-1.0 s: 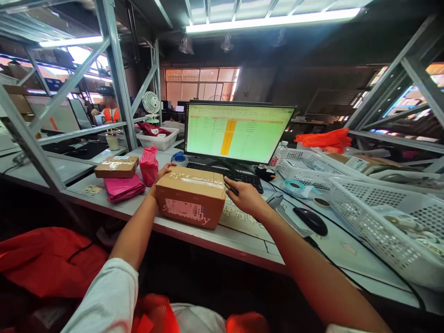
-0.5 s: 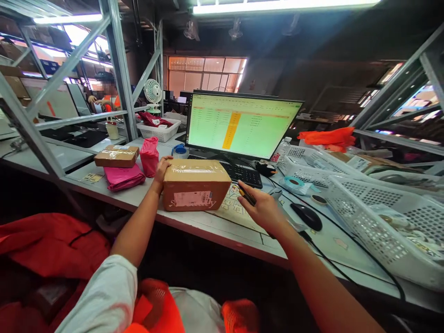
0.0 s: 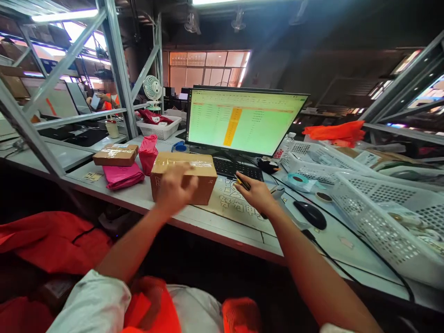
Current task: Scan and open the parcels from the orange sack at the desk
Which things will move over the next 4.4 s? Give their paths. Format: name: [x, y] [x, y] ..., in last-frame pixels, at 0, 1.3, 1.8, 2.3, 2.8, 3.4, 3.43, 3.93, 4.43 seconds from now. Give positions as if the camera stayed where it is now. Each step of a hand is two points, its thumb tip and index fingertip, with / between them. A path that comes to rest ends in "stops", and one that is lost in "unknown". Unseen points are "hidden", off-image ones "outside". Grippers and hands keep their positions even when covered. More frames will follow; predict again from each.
taped brown cardboard box: [185, 178] [188, 177] [184, 185] [189, 180] [201, 191] [206, 188] [207, 189] [204, 190] [203, 190]
yellow and black utility knife: [243, 184] [204, 149] [162, 158] [243, 188] [247, 205] stops
left hand: [195, 180]/[195, 173] [190, 178]/[182, 169] [190, 178]/[181, 170] [194, 182]/[185, 174] [206, 195]/[195, 185] [205, 195]/[197, 184] [205, 194]/[198, 183] [187, 195]/[189, 191] [186, 179]/[194, 184]
right hand: [235, 184]/[235, 172] [211, 155]/[206, 146] [168, 158]/[169, 159] [245, 192]/[238, 189] [210, 174]/[210, 165] [213, 153]/[219, 159] [212, 155]/[218, 161] [212, 157]/[217, 164] [216, 151]/[209, 150]

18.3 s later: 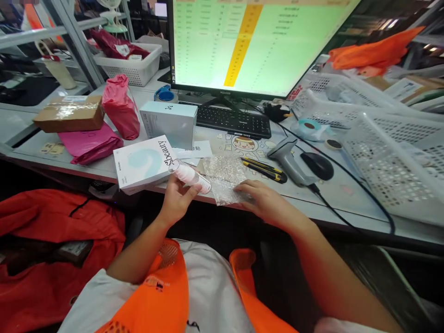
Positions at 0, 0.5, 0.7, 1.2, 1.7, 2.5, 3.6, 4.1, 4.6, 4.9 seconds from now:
white Sbeauty box with blue swirl: [144, 163] [144, 163] [144, 163] [144, 163] [144, 163] [144, 163] [144, 163] [144, 163] [152, 170] [152, 185]
small white bottle: [191, 178] [194, 182] [201, 173] [227, 142] [234, 134] hidden [217, 157] stops
clear bubble wrap pouch: [225, 178] [224, 174] [225, 183] [241, 151] [238, 147] [225, 136] [219, 148] stops
left hand: [201, 184]/[191, 173] [206, 191]/[195, 176] [215, 182]/[202, 169] [231, 157]/[227, 136] [230, 147]/[234, 136] [249, 157]/[248, 158] [247, 245]/[257, 247] [107, 164]/[109, 163] [131, 171]/[125, 164] [131, 195]/[111, 172]
right hand: [238, 201]/[233, 193] [223, 192]/[235, 196] [221, 179]/[229, 188] [250, 128]/[247, 141] [257, 116]/[256, 130] [238, 118]/[241, 136] [260, 257]/[253, 258] unknown

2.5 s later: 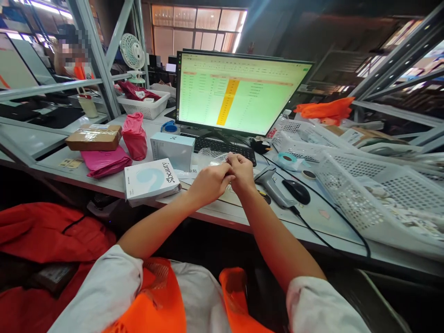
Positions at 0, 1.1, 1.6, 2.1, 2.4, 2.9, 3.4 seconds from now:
white Sbeauty box with blue swirl: [151, 180] [151, 180] [151, 180] [155, 186] [155, 196] [191, 231] [201, 242]
clear bubble wrap pouch: [216, 161] [212, 170] stops
grey barcode scanner: [274, 188] [274, 188] [274, 188] [274, 188] [273, 181] [282, 182] [299, 196]
left hand: [233, 177]/[233, 178] [231, 245]/[243, 256] [120, 176]/[120, 176] [138, 184]/[132, 179] [137, 203]/[122, 183] [160, 253]/[174, 257] [172, 274]/[179, 278]
right hand: [225, 148]/[228, 162] [242, 257]/[237, 259] unknown

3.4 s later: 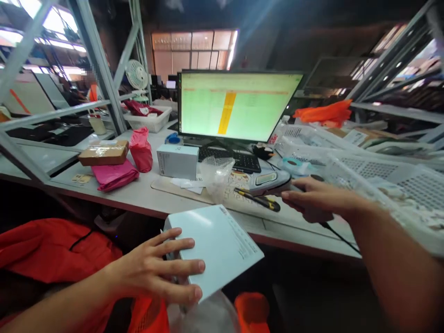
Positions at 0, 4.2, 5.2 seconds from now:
grey barcode scanner: [305, 199] [284, 195] [284, 195]
left hand: [184, 286]/[192, 289] [235, 242]/[234, 232] [219, 183]/[216, 178]
right hand: [270, 191]/[280, 198] [409, 216]/[402, 206] [299, 191]/[299, 183]

